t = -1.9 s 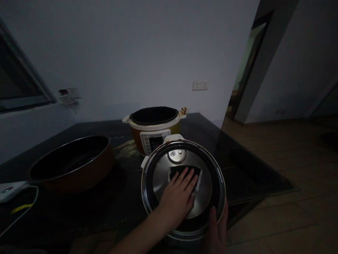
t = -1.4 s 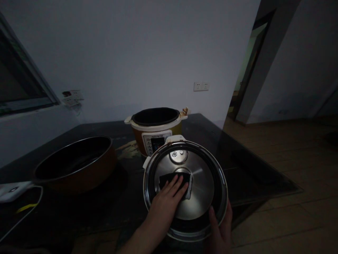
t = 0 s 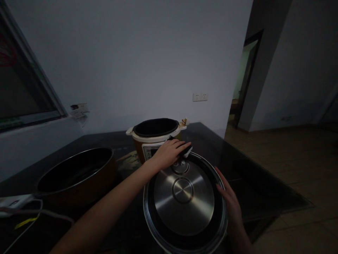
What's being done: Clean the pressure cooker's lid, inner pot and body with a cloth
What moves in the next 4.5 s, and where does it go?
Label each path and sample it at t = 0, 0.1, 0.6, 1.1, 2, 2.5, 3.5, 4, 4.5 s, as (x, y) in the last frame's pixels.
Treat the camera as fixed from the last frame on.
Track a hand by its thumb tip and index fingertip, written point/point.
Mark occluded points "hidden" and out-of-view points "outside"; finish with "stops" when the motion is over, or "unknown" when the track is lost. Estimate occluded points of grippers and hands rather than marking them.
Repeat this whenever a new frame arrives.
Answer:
black and gray cloth: (181, 147) (179, 147) (172, 156) (186, 155) (153, 180) (159, 169) (158, 235) (208, 251) (210, 248)
left hand: (178, 154)/(190, 144) (177, 154)/(189, 146) (166, 162)/(177, 151) (184, 163)/(194, 156) (150, 188)/(161, 177) (156, 178)/(167, 166) outside/(167, 235) outside/(215, 235) outside/(215, 236)
right hand: (217, 181)/(215, 169) (217, 182)/(216, 169) (217, 183)/(217, 171) (217, 184)/(216, 171) (216, 184)/(216, 172) (216, 185)/(217, 172) (216, 183)/(217, 171) (217, 184)/(218, 172) (230, 184)/(217, 171)

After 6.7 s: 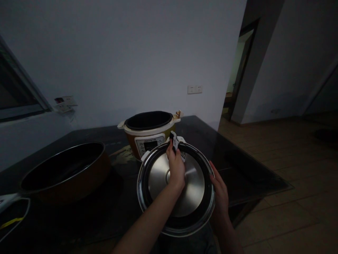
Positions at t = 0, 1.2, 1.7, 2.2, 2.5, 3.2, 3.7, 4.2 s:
black and gray cloth: (176, 146) (178, 145) (205, 162) (213, 206) (204, 229) (143, 204) (148, 157) (163, 142)
left hand: (179, 149)/(175, 139) (178, 148)/(179, 141) (203, 165)/(204, 154) (209, 219)/(220, 200) (196, 249)/(207, 221) (138, 217)/(152, 207) (143, 164)/(151, 165) (158, 153)/(168, 152)

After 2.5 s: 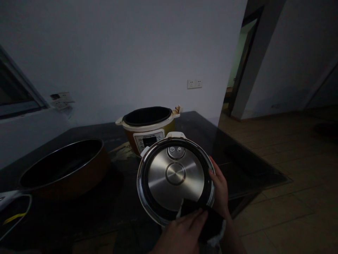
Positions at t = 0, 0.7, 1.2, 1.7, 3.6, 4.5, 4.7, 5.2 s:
black and gray cloth: (203, 222) (143, 199) (148, 153) (163, 137) (188, 209) (176, 197) (172, 191) (193, 187)
left hand: (196, 241)/(206, 214) (138, 211)/(153, 201) (142, 160)/(151, 161) (158, 149)/(167, 147) (207, 224)/(213, 217) (169, 188)/(169, 180) (164, 181)/(163, 180) (175, 204)/(179, 189)
right hand: (209, 169)/(209, 158) (208, 169)/(209, 159) (208, 169)/(209, 159) (208, 169)/(208, 158) (208, 168)/(209, 158) (205, 170)/(208, 158) (204, 182)/(206, 169) (202, 192)/(199, 180)

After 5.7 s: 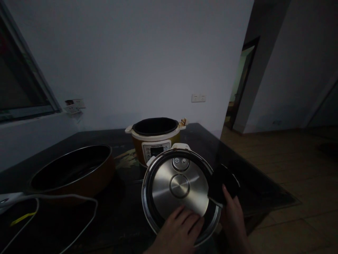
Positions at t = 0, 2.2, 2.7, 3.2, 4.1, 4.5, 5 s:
pressure cooker lid: (181, 194) hidden (153, 165) (143, 161) (149, 162) stops
black and gray cloth: (223, 184) hidden (197, 122) (167, 113) (158, 115) (170, 108) (160, 137)

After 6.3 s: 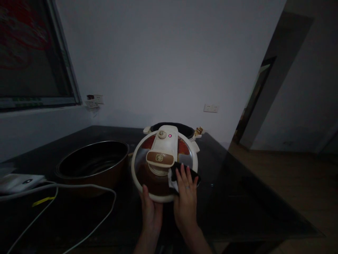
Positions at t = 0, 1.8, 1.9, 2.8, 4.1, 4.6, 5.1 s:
pressure cooker lid: (164, 164) (162, 164) (162, 164) (164, 164) (169, 158) (169, 156) (171, 156)
black and gray cloth: (183, 176) (200, 168) (201, 152) (187, 174) (151, 191) (197, 175) (147, 170)
left hand: (144, 184)/(144, 178) (144, 183)/(144, 175) (144, 183)/(146, 174) (144, 185)/(145, 176) (148, 186)/(153, 174) (134, 176)/(150, 158) (157, 180)/(158, 166)
right hand: (183, 191)/(177, 169) (194, 174)/(201, 163) (197, 157)/(199, 147) (185, 185)/(182, 165) (146, 208)/(136, 192) (194, 185)/(198, 166) (127, 193)/(124, 173)

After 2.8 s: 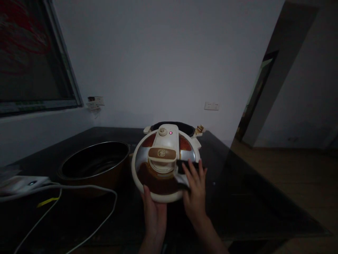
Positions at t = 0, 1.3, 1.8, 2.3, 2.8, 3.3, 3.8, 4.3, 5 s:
pressure cooker lid: (165, 164) (169, 157) (169, 156) (171, 156) (169, 155) (169, 160) (169, 162) (169, 164) (171, 164)
black and gray cloth: (187, 174) (150, 191) (196, 174) (146, 170) (181, 176) (179, 172) (140, 165) (129, 160) (146, 131)
left hand: (144, 185)/(146, 176) (148, 186)/(153, 174) (134, 176)/(149, 157) (157, 180)/(158, 166) (129, 180)/(145, 160) (156, 190)/(145, 168) unknown
right hand: (186, 184)/(182, 165) (145, 208)/(135, 192) (193, 184)/(197, 165) (126, 193)/(123, 173) (172, 202)/(164, 178) (174, 187)/(164, 168) (131, 202)/(134, 192) (126, 167)/(131, 163) (143, 137)/(150, 134)

